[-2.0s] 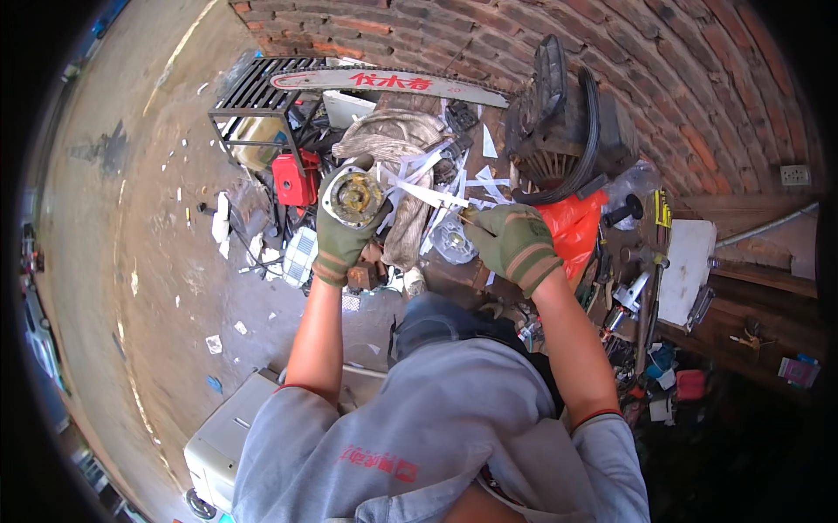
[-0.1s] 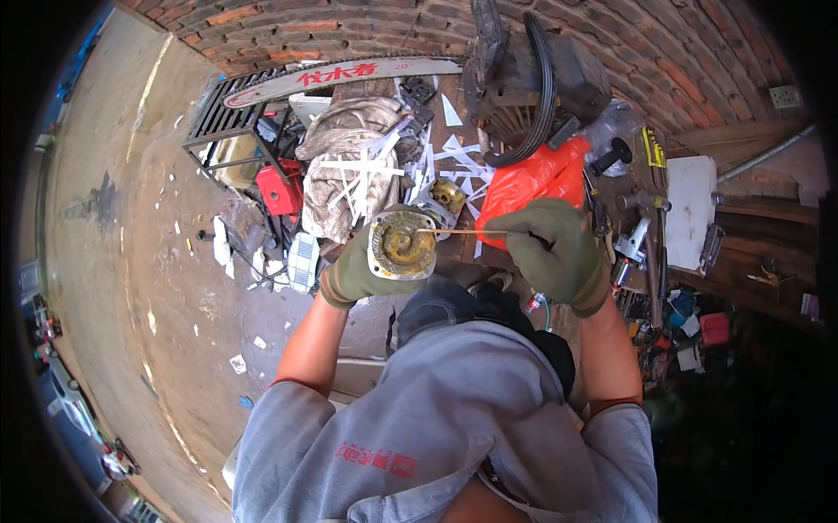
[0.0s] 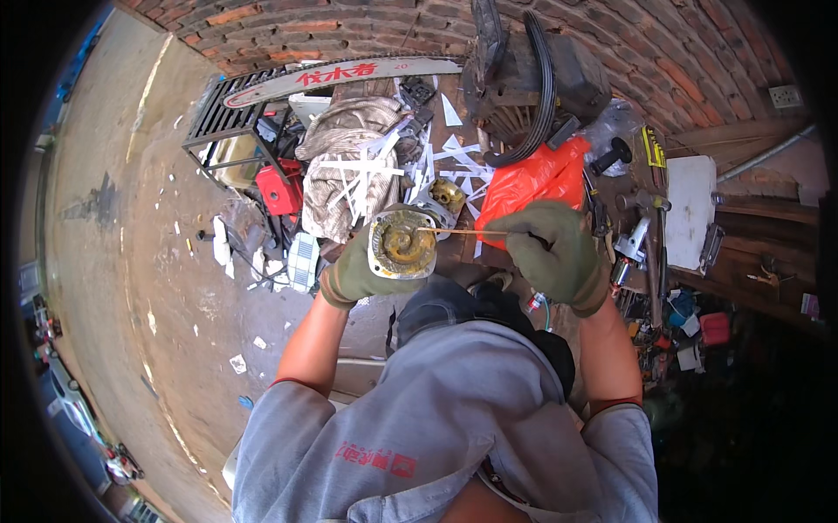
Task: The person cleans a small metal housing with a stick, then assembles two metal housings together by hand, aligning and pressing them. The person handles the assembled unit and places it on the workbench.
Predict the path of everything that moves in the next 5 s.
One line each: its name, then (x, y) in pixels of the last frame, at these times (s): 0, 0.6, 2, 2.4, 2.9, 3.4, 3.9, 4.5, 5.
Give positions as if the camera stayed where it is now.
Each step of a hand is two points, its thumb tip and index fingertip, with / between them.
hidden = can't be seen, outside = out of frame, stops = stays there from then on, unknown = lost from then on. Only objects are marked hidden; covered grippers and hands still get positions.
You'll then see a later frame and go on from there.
round greasy gear with metal cover plate: (402, 245) (403, 235) (420, 230) (410, 224) (431, 230) (416, 231) (430, 247) (433, 249) (436, 252)
thin wooden stick: (469, 231) (463, 244) hidden hidden hidden (501, 225) (486, 250) (486, 260) (483, 279)
left hand: (423, 287)/(423, 221) (423, 280)/(415, 212) (446, 240)/(407, 198) (440, 231)/(404, 198) (450, 239)/(414, 193) (447, 246)/(415, 204) (454, 277)/(434, 214) stops
right hand: (517, 241)/(496, 231) (505, 257)/(484, 256) (483, 245)/(485, 228) (491, 252)/(495, 241) (486, 244)/(489, 234) (531, 251)/(522, 240) (530, 269)/(529, 264) (529, 283)/(537, 284) (516, 294)/(506, 288)

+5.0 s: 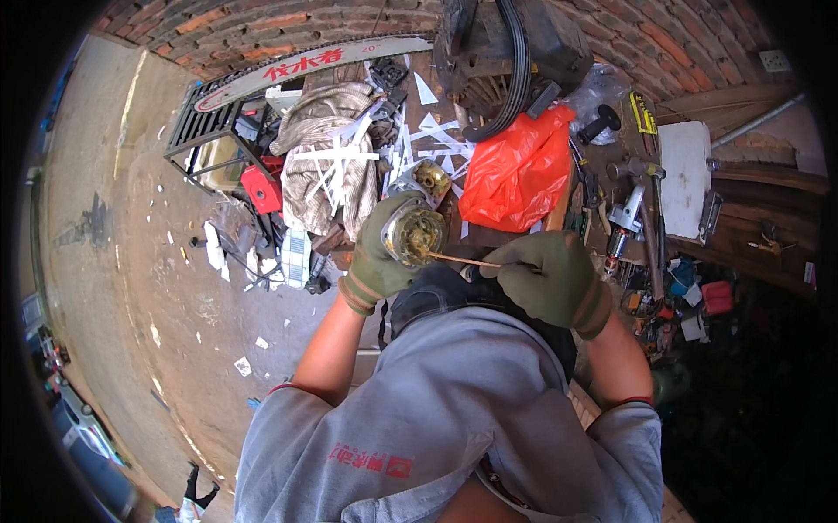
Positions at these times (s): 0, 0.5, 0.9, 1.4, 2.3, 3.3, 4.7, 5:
round greasy gear with metal cover plate: (418, 235) (415, 233) (420, 237) (419, 236) (420, 217) (410, 213) (401, 205) (401, 206)
thin wooden stick: (467, 260) (468, 256) (462, 262) (468, 260) hidden hidden (454, 212) (454, 206)
left hand: (433, 259)/(410, 197) (437, 255)/(411, 193) (442, 264)/(418, 197) (436, 254)/(413, 198) (432, 213)/(409, 187) (429, 216)/(401, 182) (429, 214)/(387, 172) (429, 216)/(387, 172)
right hand: (504, 274)/(492, 269) (505, 274)/(486, 266) (495, 278)/(473, 272) (502, 277)/(481, 272) (476, 216)/(477, 208) (467, 236)/(470, 225) (470, 228)/(465, 221) (465, 219)/(463, 222)

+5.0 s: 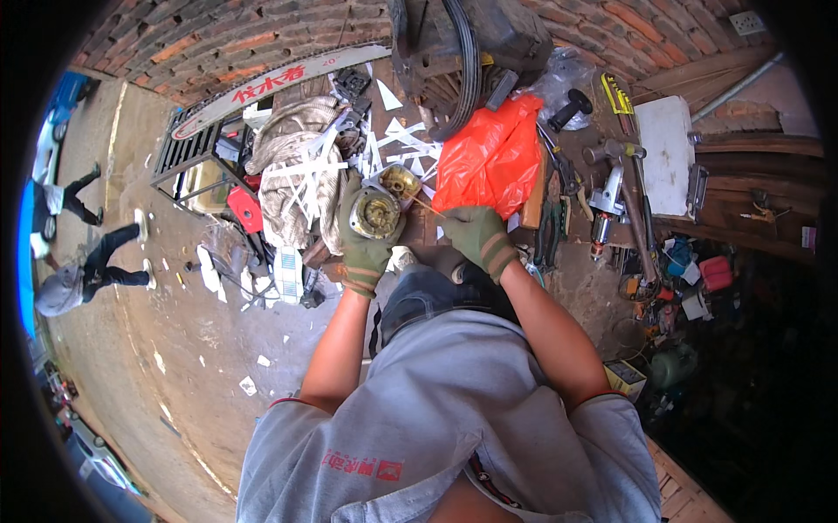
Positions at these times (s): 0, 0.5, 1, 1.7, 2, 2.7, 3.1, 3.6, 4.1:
round greasy gear with metal cover plate: (375, 213) (380, 217) (375, 221) (382, 241) (387, 239) (384, 234) (362, 227) (391, 220) (378, 215)
thin wooden stick: (429, 208) (446, 198) (452, 208) (423, 235) (432, 247) (419, 260) (449, 198) hidden hidden
left hand: (403, 220)/(358, 180) (405, 221)/(362, 184) (403, 231)/(361, 187) (410, 270)/(386, 208) (413, 265)/(385, 203) (395, 241)/(371, 202) (392, 234)/(352, 203) (403, 217)/(376, 189) (399, 218)/(363, 182)
right hand: (441, 220)/(440, 222) (458, 207)/(452, 212) (484, 222)/(468, 208) (478, 244)/(456, 227) (480, 265)/(474, 252) (458, 276)/(433, 278) (473, 217)/(467, 212) (458, 207)/(459, 199) (456, 189)/(449, 187)

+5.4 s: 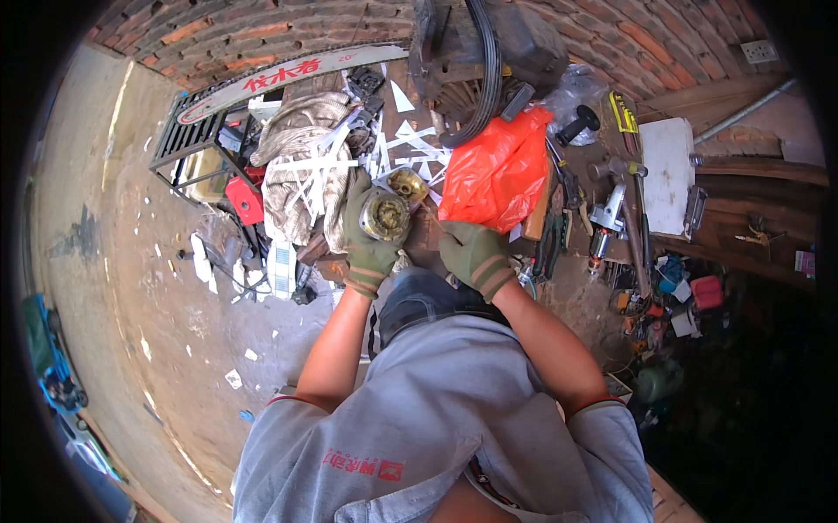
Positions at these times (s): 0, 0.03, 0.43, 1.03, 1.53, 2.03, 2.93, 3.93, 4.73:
round greasy gear with metal cover plate: (385, 216) (386, 215) (386, 218) (387, 222) (381, 222) (387, 224) (360, 267) (569, 288) (671, 306)
thin wooden stick: (435, 224) (436, 224) (436, 217) (427, 220) (432, 207) (439, 192) hidden hidden hidden
grey metal gear housing with motor armature: (608, 216) (608, 216) (608, 216) (608, 216) (608, 216) (608, 216) (608, 216) (608, 216) (582, 194)
right hand: (444, 235)/(444, 227) (442, 235)/(441, 227) (445, 225)/(450, 225) (436, 239)/(444, 242) (434, 238)/(431, 222) (463, 211)/(460, 197) (416, 143)/(416, 139) (573, 312)/(581, 278) (670, 319)/(660, 311)

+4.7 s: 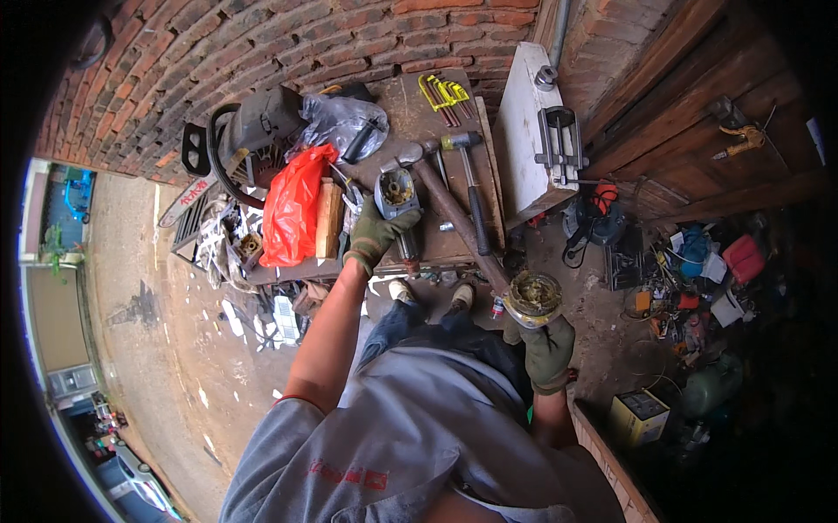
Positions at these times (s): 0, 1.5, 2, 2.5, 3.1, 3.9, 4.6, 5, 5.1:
round greasy gear with metal cover plate: (533, 298) (432, 308) (385, 345) (382, 339) (389, 330) (397, 330) (418, 323) (462, 317) (448, 314)
grey metal gear housing with motor armature: (398, 199) (363, 268) (345, 288) (346, 285) (348, 281) (350, 286) (343, 284) (339, 292) (331, 290)
left hand: (415, 217)/(396, 191) (324, 275)/(373, 247) (298, 294)/(362, 260) unknown
right hand: (526, 318)/(515, 309) (416, 335)/(428, 301) (374, 364)/(387, 326) (375, 350)/(382, 312) (375, 354)/(391, 311) (385, 355)/(401, 317) (410, 346)/(422, 314) (434, 333)/(459, 305) (424, 332)/(451, 302)

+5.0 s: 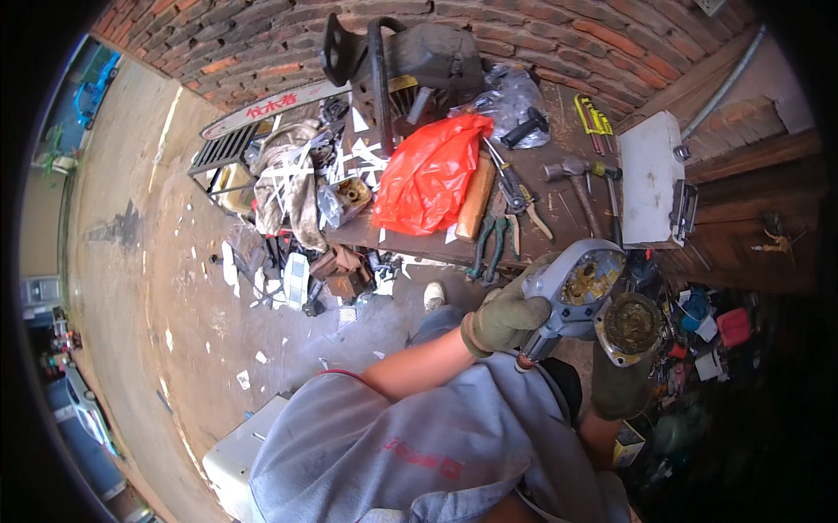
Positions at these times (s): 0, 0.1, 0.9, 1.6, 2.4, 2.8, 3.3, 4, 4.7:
round greasy gear with metal cover plate: (630, 327) (623, 323) (604, 323) (591, 328) (587, 328) (582, 339) (579, 358) (582, 364) (595, 312)
grey metal gear housing with motor armature: (576, 290) (567, 287) (539, 284) (531, 280) (528, 280) (523, 286) (524, 308) (523, 306) (542, 286)
left hand: (541, 307)/(574, 256) (529, 306)/(565, 254) (495, 305)/(542, 254) (481, 290)/(531, 259) (472, 290)/(524, 261) (468, 292)/(520, 260) (476, 294)/(534, 270) (484, 321)/(531, 255) (533, 331)/(534, 238)
right hand: (606, 338)/(621, 317) (599, 336)/(621, 314) (581, 336)/(599, 314) (585, 352)/(585, 311) (588, 351)/(584, 312) (578, 356)/(579, 316) (572, 373)/(578, 333) (580, 373)/(580, 344) (601, 339)/(614, 317)

